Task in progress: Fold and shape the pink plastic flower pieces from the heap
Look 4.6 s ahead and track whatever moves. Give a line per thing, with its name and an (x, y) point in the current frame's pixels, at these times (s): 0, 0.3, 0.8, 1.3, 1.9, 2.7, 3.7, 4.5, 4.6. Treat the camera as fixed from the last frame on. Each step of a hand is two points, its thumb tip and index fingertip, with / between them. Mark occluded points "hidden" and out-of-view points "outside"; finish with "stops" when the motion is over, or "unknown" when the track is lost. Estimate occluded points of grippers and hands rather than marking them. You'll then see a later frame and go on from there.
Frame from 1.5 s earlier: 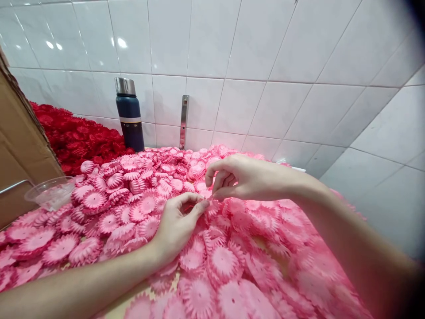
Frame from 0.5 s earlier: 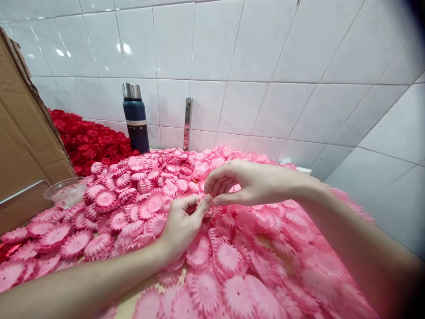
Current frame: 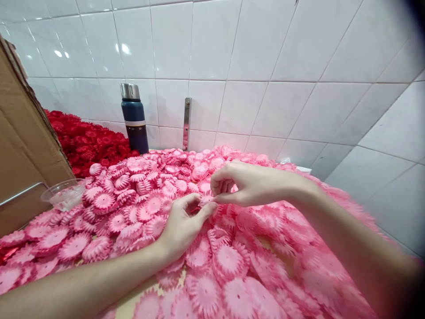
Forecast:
pink plastic flower piece: (207, 197) (209, 204) (219, 159) hidden hidden hidden hidden hidden hidden
left hand: (219, 202)/(209, 215) (214, 197)/(205, 221) (228, 214)/(218, 234) (244, 240)/(242, 237) (246, 249)/(244, 247) (246, 251)/(242, 251) (244, 248)/(241, 252) (218, 206)/(223, 217) (213, 201)/(216, 206)
right hand: (223, 200)/(222, 206) (217, 215)/(211, 210) (223, 165)/(232, 176) unknown

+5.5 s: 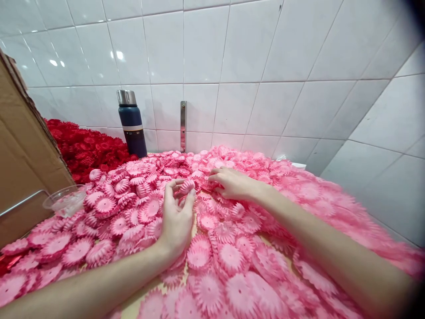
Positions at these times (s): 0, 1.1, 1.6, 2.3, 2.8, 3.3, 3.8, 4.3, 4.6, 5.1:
pink plastic flower piece: (187, 186) (184, 185) (184, 185) (186, 185) (196, 192) (205, 196) (208, 196) (216, 193) (210, 198) (207, 192)
left hand: (194, 190)/(185, 183) (191, 188)/(185, 185) (192, 188)/(187, 185) (190, 187)/(190, 186) (200, 192)/(202, 193) (209, 192)/(206, 189) (209, 194)/(204, 193) (216, 204)/(207, 188) (222, 210)/(215, 185) (215, 202)/(216, 191)

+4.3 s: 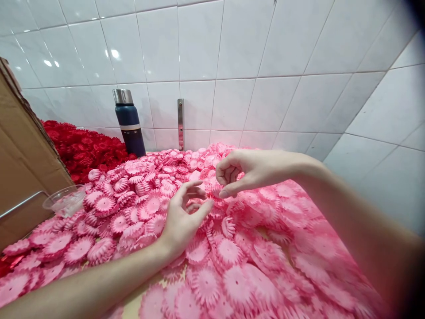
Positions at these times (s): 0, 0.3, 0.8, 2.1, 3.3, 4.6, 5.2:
left hand: (214, 200)/(205, 185) (220, 205)/(212, 181) (213, 197)/(214, 187) (212, 197)/(205, 180) (209, 193)/(203, 183) (217, 204)/(212, 185) (216, 202)/(208, 198)
right hand: (224, 199)/(231, 193) (206, 201)/(213, 199) (207, 186)/(211, 197) (216, 194)/(213, 202) (219, 183)/(215, 186) (215, 196)/(209, 185) (215, 195)/(207, 183)

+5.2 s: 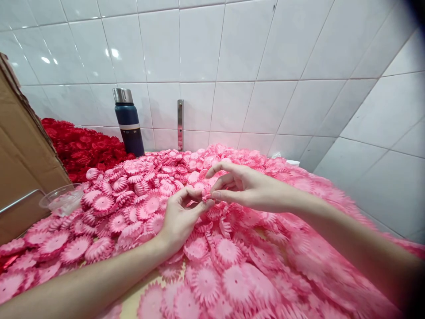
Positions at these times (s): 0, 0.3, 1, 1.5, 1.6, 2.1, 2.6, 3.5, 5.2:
left hand: (216, 201)/(207, 198) (218, 206)/(209, 198) (210, 195)/(211, 202) (205, 192)/(207, 199) (204, 192)/(206, 199) (199, 188)/(199, 197) (208, 197)/(206, 208) (195, 186)/(198, 201) (178, 179)/(185, 189)
right hand: (215, 195)/(207, 183) (214, 197)/(206, 185) (220, 193)/(211, 186) (225, 184)/(220, 184) (225, 183)/(219, 184) (202, 193)/(206, 189) (220, 186)/(221, 192) (206, 185)/(207, 191) (182, 168)/(186, 168)

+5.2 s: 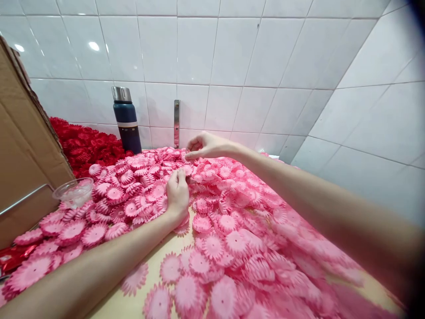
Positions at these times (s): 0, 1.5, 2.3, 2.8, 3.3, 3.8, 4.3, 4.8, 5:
pink plastic flower piece: hidden hidden (217, 169) (212, 170) (208, 170) (207, 171) (208, 170) (206, 173) (206, 175)
left hand: (183, 171)/(189, 179) (200, 171)/(197, 175) (204, 174)/(207, 189) (212, 182)/(205, 167) (208, 179)/(207, 175) (206, 174)/(205, 171) (211, 181)/(207, 169) (210, 180)/(209, 171) (210, 180)/(209, 174)
right hand: (187, 160)/(189, 161) (221, 201)/(214, 196) (223, 172)/(219, 170) (219, 169)/(215, 167) (218, 172)/(214, 172) (213, 180)/(210, 176) (215, 177)/(213, 171) stops

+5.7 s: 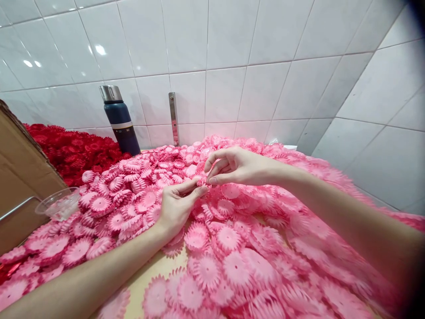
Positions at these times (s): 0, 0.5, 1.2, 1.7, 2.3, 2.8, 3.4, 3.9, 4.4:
left hand: (209, 188)/(207, 179) (210, 190)/(208, 176) (209, 193)/(207, 177) (210, 187)/(208, 188) (206, 187)/(200, 184) (208, 187)/(205, 187) (202, 182)/(205, 181) (202, 184)/(205, 188) (201, 184)/(204, 183)
right hand: (211, 184)/(207, 176) (212, 181)/(207, 175) (213, 185)/(207, 177) (212, 184)/(211, 175) (205, 187)/(209, 178) (206, 184)/(207, 177) (209, 183)/(209, 179) (207, 186)/(205, 190) (206, 183)/(218, 191)

